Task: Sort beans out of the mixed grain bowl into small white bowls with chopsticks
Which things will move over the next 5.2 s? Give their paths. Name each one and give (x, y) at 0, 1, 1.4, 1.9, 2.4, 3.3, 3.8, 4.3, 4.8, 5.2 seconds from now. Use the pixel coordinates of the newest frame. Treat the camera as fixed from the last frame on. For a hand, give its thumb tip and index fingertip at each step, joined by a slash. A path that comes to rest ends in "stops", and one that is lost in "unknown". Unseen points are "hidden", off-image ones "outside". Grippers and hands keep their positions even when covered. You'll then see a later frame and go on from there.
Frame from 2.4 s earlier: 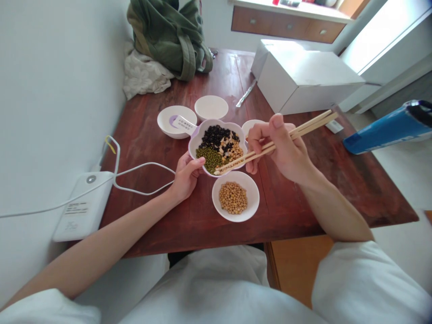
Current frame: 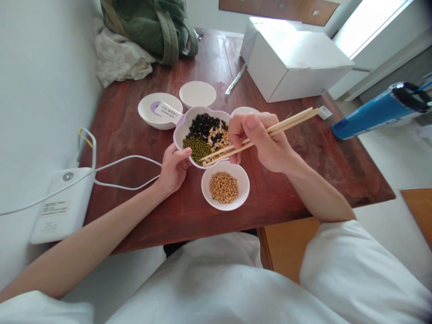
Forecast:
pair of wooden chopsticks: (261, 136) (262, 135) (262, 135) (263, 137) (265, 136) (267, 131) (262, 125) (286, 106) (303, 82) (292, 85)
right hand: (253, 119)/(241, 151) (255, 115)/(244, 150) (253, 114)/(244, 150) (258, 111)/(244, 147) (257, 108)/(246, 147) (252, 102)/(246, 149) (245, 97)/(246, 143) (314, 44)/(266, 119) (327, 33)/(280, 92) (314, 37)/(277, 96)

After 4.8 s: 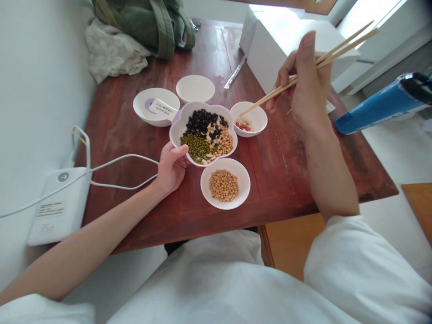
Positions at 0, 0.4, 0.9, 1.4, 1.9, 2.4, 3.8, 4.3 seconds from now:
pair of wooden chopsticks: (308, 72) (296, 76) (311, 84) (263, 118) (343, 60) (296, 104) (263, 117) (262, 120)
right hand: (338, 14)/(283, 84) (322, 19)/(280, 88) (312, 28)/(278, 111) (261, 85)/(246, 139) outside/(308, 77) (292, 50)/(262, 130) (261, 61)/(245, 132) (247, 76)/(245, 135)

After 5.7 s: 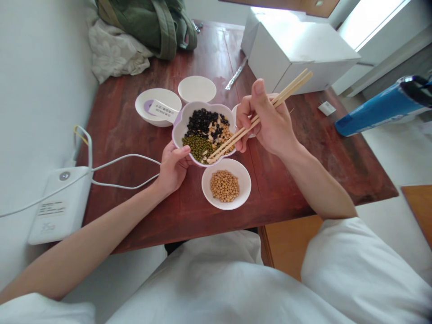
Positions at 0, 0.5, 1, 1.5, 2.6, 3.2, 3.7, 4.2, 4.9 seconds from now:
pair of wooden chopsticks: (260, 116) (276, 100) (338, 58) (304, 75) (270, 114) (261, 113) (265, 114) (261, 117) (329, 64)
left hand: (191, 146)/(194, 140) (190, 145)/(194, 141) (185, 142)/(189, 142) (178, 140)/(188, 132) (181, 142)/(186, 130) (182, 143)/(187, 132) (183, 143)/(189, 133) (183, 143)/(189, 138) (175, 140)/(182, 134)
right hand: (252, 65)/(248, 128) (297, 22)/(270, 108) outside/(317, 67) (328, 11)/(285, 86) (287, 50)/(251, 133) (271, 52)/(248, 125) (275, 54)/(253, 128) (267, 75)/(247, 132) outside/(299, 80)

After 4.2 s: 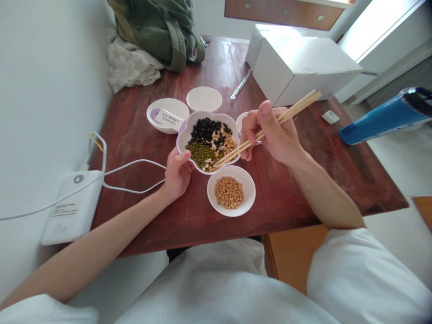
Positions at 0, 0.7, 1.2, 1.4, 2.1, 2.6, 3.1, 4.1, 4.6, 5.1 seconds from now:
purple flower-shaped bowl of mixed beans: (208, 142) (205, 140) (203, 141) (202, 140) (198, 140) (193, 140) (172, 131) (156, 117) (145, 114) (160, 116)
pair of wooden chopsticks: (267, 129) (330, 80) (299, 98) (349, 118) (274, 157) (268, 141) (309, 107) (227, 109) (223, 147) (288, 174)
small white bowl of soybeans: (231, 191) (231, 191) (231, 191) (231, 191) (236, 188) (250, 170) stops
shallow white dish: (204, 99) (204, 99) (204, 99) (204, 99) (204, 99) (204, 99) (204, 99) (200, 102) (193, 150) (194, 186)
left hand: (191, 150)/(196, 145) (183, 146)/(190, 141) (179, 146)/(188, 141) (177, 145)/(188, 139) (172, 144)/(181, 138) (166, 143)/(176, 138) (139, 138)/(156, 130) (133, 126)/(144, 127) (113, 121)/(130, 113) (142, 125)/(151, 120)
right hand: (273, 93)/(253, 142) (360, 20)/(303, 93) (293, 67)/(280, 111) (388, 53)/(305, 138) (236, 165)/(268, 170) (238, 147)/(266, 154) (300, 81)/(272, 130) (212, 117)/(212, 121) (215, 160)/(215, 163) (247, 198)/(237, 155)

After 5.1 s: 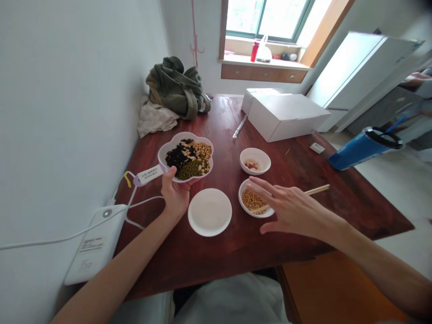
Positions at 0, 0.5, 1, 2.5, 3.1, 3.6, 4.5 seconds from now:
purple flower-shaped bowl of mixed beans: (186, 157) (188, 160) (198, 159) (208, 177) (210, 175) (210, 176) (211, 179)
pair of wooden chopsticks: (292, 198) (259, 178) (248, 170) (262, 165) (255, 175) (253, 186) (249, 188)
small white bowl of soybeans: (257, 198) (240, 175) (232, 160) stops
left hand: (175, 164)/(179, 159) (178, 169)/(181, 162) (198, 169)/(195, 160) (191, 174)/(194, 173) (199, 177)/(197, 171) (200, 178)/(194, 179) (202, 180)/(196, 177)
right hand: (259, 223)/(246, 184) (239, 196)/(231, 184) (232, 167)/(230, 164) (264, 160)/(246, 179) (238, 184)/(239, 185) (251, 181)/(244, 190) (254, 174)/(246, 188)

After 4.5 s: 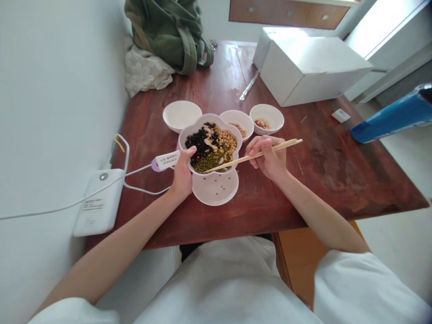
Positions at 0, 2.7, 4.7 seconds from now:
purple flower-shaped bowl of mixed beans: (210, 145) (193, 139) (212, 142)
pair of wooden chopsticks: (254, 156) (254, 194) (321, 131)
shallow white dish: (215, 184) (216, 184) (230, 177)
left hand: (198, 145)/(193, 143) (174, 143)/(175, 142) (203, 144)/(195, 142)
right hand: (262, 138)/(251, 157) (230, 203)/(229, 199) (345, 114)/(282, 144)

